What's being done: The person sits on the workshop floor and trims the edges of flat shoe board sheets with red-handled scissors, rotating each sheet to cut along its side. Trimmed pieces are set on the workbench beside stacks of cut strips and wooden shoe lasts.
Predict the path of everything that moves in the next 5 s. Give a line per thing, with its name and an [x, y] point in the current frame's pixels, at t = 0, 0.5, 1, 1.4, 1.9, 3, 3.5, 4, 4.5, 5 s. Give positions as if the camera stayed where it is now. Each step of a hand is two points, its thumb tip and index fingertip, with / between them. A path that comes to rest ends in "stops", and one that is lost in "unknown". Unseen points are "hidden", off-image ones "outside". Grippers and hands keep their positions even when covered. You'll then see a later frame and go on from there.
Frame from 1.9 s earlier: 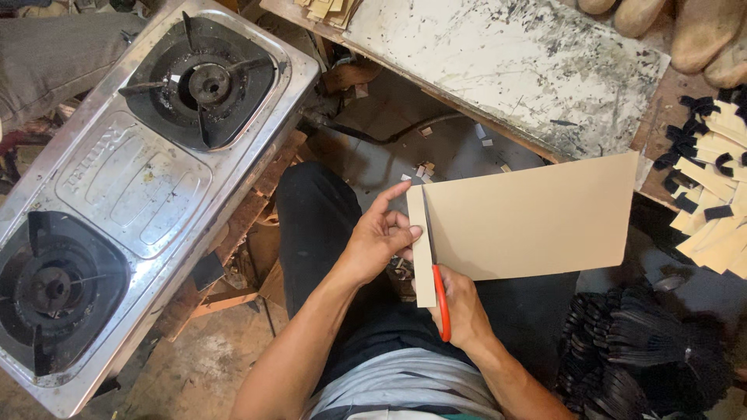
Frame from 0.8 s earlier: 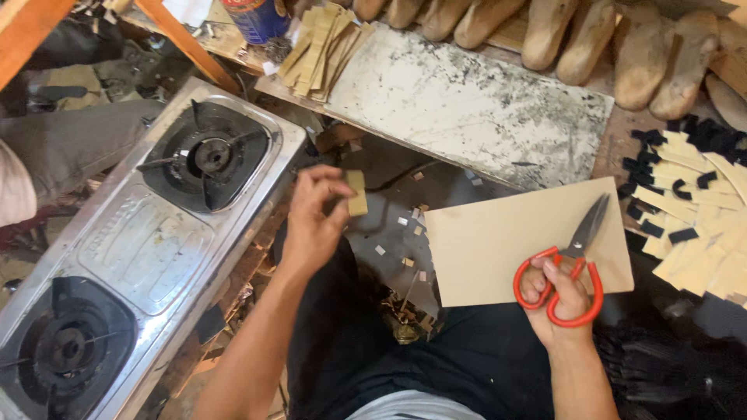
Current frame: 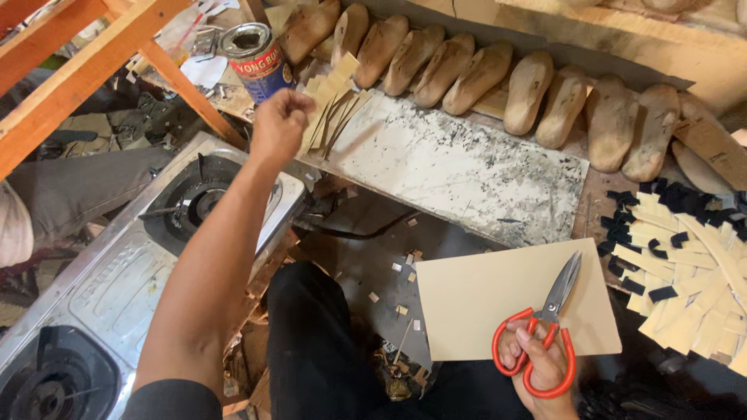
red-handled scissors: [546, 320] [550, 325] [530, 328] [467, 392] [422, 388] [414, 391] [418, 396] [411, 377] [414, 379] [416, 382]
beige shoe board sheet: [515, 303] [515, 303] [510, 299] [477, 277] [443, 256] [449, 272] [453, 277] [461, 289] stops
narrow beige board strip: [330, 86] [315, 111] [315, 111] [315, 111] [315, 111] hidden hidden hidden hidden hidden
left hand: [298, 116]/[309, 106] [319, 156]/[315, 143] [422, 341]/[432, 329] [400, 320]/[402, 305] [379, 319]/[372, 287] [383, 337]/[378, 306] [383, 327]/[363, 284] [389, 338]/[372, 292] [388, 333]/[376, 295] [381, 310]/[374, 283]
right hand: [525, 335]/[511, 329] [527, 342]/[515, 336] [502, 350]/[492, 340] [448, 418]/[447, 412] [406, 409]/[417, 415] [402, 413]/[412, 416] [407, 417]/outside [399, 399]/[406, 401] [404, 398]/[414, 407] [404, 400]/[417, 411]

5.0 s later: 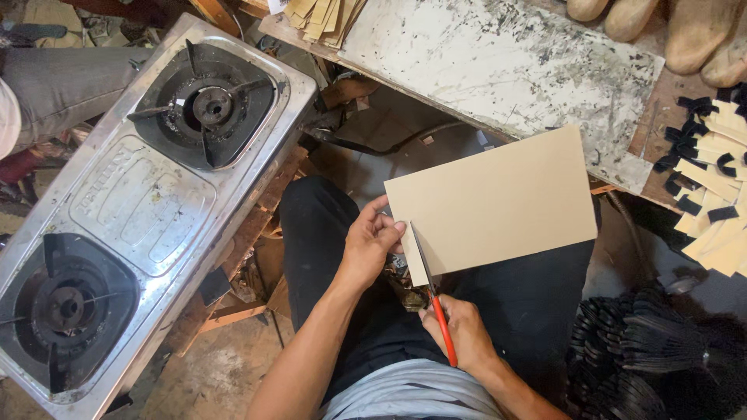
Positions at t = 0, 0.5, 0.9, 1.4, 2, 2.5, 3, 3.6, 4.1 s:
red-handled scissors: [434, 296] [440, 302] [432, 282] [435, 281] [437, 279] [444, 266] [455, 264] [515, 279] [584, 234]
beige shoe board sheet: [491, 205] [484, 202] [502, 221] [515, 225] [513, 222] [530, 225] [539, 231] [531, 239] [531, 239]
narrow beige board strip: hidden hidden [411, 251] [417, 258] [421, 255] [430, 259] [435, 255] [420, 248] [394, 231]
left hand: [402, 226]/[394, 198] [396, 222]/[387, 194] [407, 242]/[390, 197] [416, 248]/[405, 201] [412, 227]/[406, 193] [424, 229]/[420, 195] [424, 221]/[424, 197] [429, 223]/[434, 204] [396, 222]/[392, 216]
right hand: [422, 312]/[434, 322] [437, 331]/[438, 337] [422, 310]/[427, 305] [419, 301]/[429, 295] [417, 295]/[431, 297] [427, 286]/[433, 291] [443, 285]/[435, 288] [500, 303]/[509, 300] [549, 247]/[547, 245]

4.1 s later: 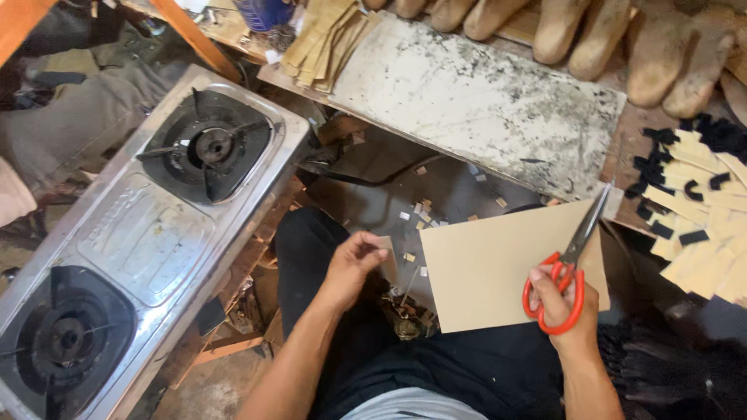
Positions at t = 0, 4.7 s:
beige shoe board sheet: [514, 267] [336, 152]
left hand: [388, 250]/[385, 245] [363, 193]/[360, 171]

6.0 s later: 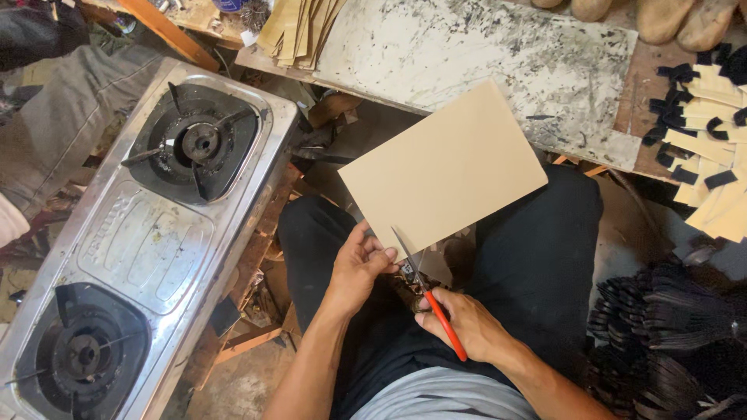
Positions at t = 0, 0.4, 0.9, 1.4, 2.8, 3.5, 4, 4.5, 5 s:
red-handled scissors: [427, 294] [426, 291] [426, 293] [425, 290] [436, 277] [450, 296] [444, 270] stops
beige shoe board sheet: [444, 170] [445, 173] [446, 175] [446, 175] [462, 174] [448, 161] [483, 188] [495, 188] [494, 191]
left hand: [392, 250]/[385, 217] [393, 253]/[386, 220] [392, 253]/[387, 222] [384, 240]/[362, 202] [392, 223]/[374, 190] [379, 205]/[364, 176] [408, 232]/[395, 197] [414, 234]/[402, 195] [405, 215]/[386, 177]
right hand: [419, 318]/[427, 314] [420, 317]/[427, 311] [418, 316]/[429, 319] [415, 309]/[424, 313] [424, 293]/[438, 305] [447, 317]/[460, 334] [437, 289]/[444, 302] [430, 281]/[439, 280] [432, 282]/[443, 291]

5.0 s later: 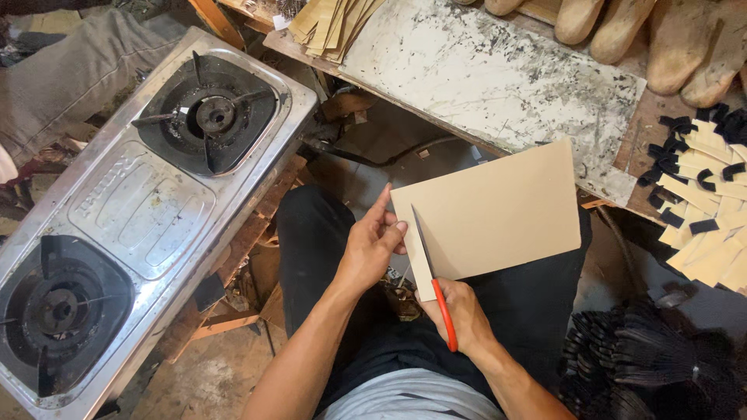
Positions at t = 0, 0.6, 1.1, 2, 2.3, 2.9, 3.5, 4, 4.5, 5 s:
red-handled scissors: [434, 280] [440, 289] [448, 260] [570, 244] [555, 243] [554, 251] [555, 258] [436, 311] [414, 297] [413, 302]
beige shoe board sheet: [490, 215] [483, 216] [526, 231] [518, 232] [518, 232] [518, 232] [519, 230] [443, 167] [438, 184] [442, 193]
narrow beige board strip: [414, 245] [407, 237] [434, 252] [349, 133] [318, 54] [341, 4] stops
left hand: [403, 225]/[390, 186] [400, 216]/[388, 180] [428, 229]/[425, 194] [332, 158]/[336, 153] [321, 98]/[314, 82] [305, 22]/outside [444, 265]/[450, 244] [387, 228]/[389, 206] [384, 248]/[371, 209] [385, 256]/[372, 217]
right hand: [419, 294]/[428, 303] [436, 311]/[442, 326] [440, 270]/[427, 264] [550, 248]/[534, 252] [533, 251]/[518, 252] [533, 259]/[516, 260] [529, 273]/[511, 268] [427, 325]/[433, 338] [401, 310]/[413, 320] [400, 315]/[413, 324]

